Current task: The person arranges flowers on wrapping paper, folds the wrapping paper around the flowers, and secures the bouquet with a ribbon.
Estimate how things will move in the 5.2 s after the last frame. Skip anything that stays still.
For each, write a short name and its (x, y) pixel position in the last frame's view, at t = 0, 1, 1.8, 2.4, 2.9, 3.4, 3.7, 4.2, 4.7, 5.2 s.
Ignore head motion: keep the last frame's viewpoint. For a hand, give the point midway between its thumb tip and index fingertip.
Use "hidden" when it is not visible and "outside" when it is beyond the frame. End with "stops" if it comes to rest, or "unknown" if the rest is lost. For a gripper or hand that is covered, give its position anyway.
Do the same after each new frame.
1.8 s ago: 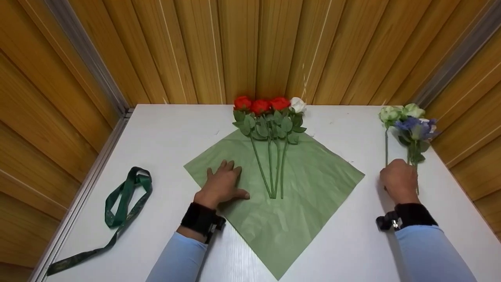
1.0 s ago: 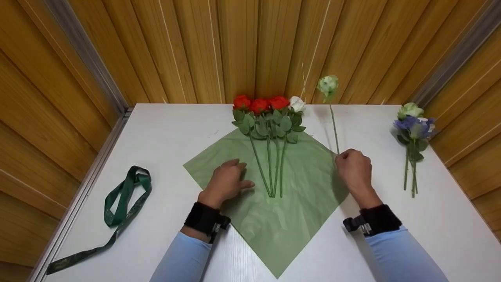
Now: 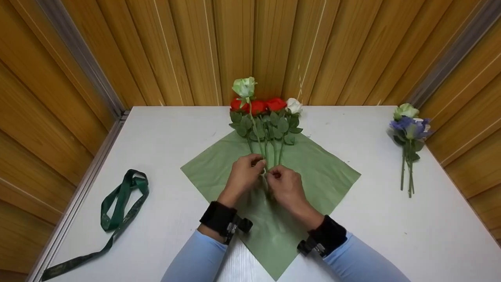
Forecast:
pale green rose with bare stem: (251, 114) (250, 122) stops
pale green rose with leafy stem: (406, 118) (406, 118) (406, 118) (406, 118) (406, 118) (406, 118) (406, 118) (406, 118) (405, 118) (396, 129)
left hand: (269, 162) (263, 158) (262, 160) (263, 160) (249, 176) (252, 192) stops
right hand: (272, 177) (287, 170) (286, 173) (289, 171) (308, 168) (360, 163) (381, 170) (386, 178) (388, 177) (391, 179)

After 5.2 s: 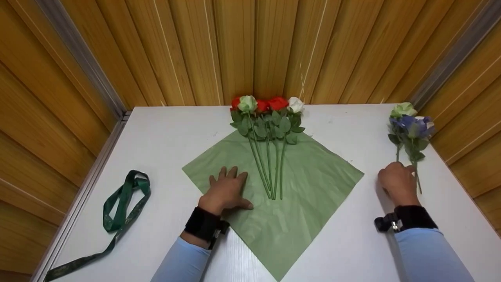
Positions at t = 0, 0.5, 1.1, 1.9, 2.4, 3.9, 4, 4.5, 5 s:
pale green rose with leafy stem: (400, 128) (375, 128) (362, 120) (299, 100) (269, 113) (266, 122) stops
right hand: (395, 178) (380, 174) (374, 169) (305, 157) (276, 167) (279, 172) (279, 172) (289, 165) (333, 165)

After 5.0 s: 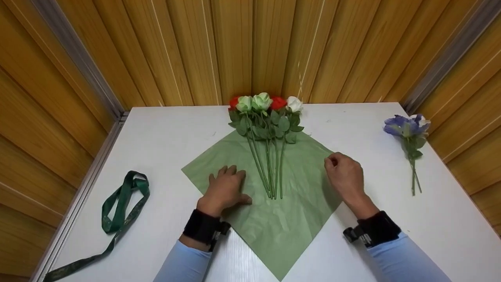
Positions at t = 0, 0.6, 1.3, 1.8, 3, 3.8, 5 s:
white rose with leafy stem: (416, 141) (416, 141) (415, 142) (382, 140) (383, 122) (352, 102) (281, 125)
blue-purple flower: (406, 135) (406, 135) (402, 134) (365, 137) (349, 138) stops
right hand: (332, 163) (390, 174) (404, 183) (387, 180) (388, 170) (351, 155) (285, 165)

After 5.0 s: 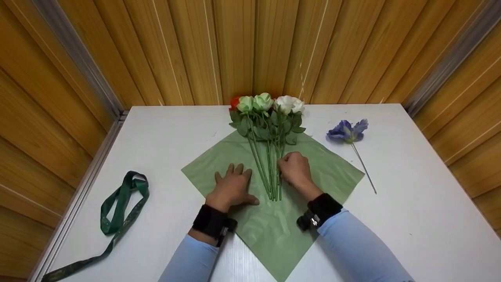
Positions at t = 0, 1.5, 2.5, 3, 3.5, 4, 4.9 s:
blue-purple flower: (352, 141) (352, 141) (352, 141) (338, 124) (282, 117) (267, 119) (270, 104)
right hand: (287, 167) (339, 160) (374, 173) (354, 161) (293, 159) (280, 158) (299, 161)

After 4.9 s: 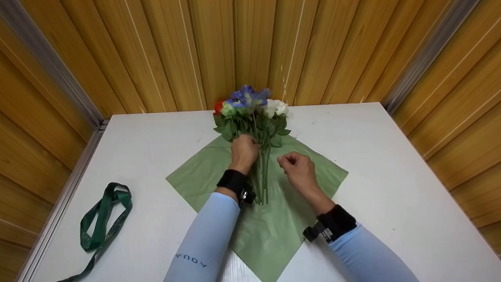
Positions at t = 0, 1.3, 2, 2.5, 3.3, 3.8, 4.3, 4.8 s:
green and yellow wrapping paper: (259, 192) (259, 192) (259, 192) (260, 192) (261, 188) (259, 176) stops
left hand: (260, 150) (262, 150) (217, 216) (220, 221) (222, 211) (216, 207) (216, 200) (212, 205)
right hand: (283, 163) (280, 169) (310, 205) (312, 210) (321, 201) stops

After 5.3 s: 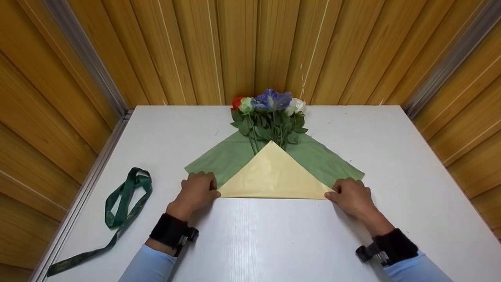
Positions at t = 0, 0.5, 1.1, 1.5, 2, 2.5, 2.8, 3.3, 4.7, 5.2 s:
left hand: (221, 196) (220, 197) (257, 196) (260, 196) (261, 196) (261, 196) (261, 195) (261, 194) (239, 206) (262, 214)
right hand: (335, 198) (345, 200) (343, 199) (303, 202) (285, 214) (333, 211) (326, 194) (290, 210) (289, 210) (284, 213)

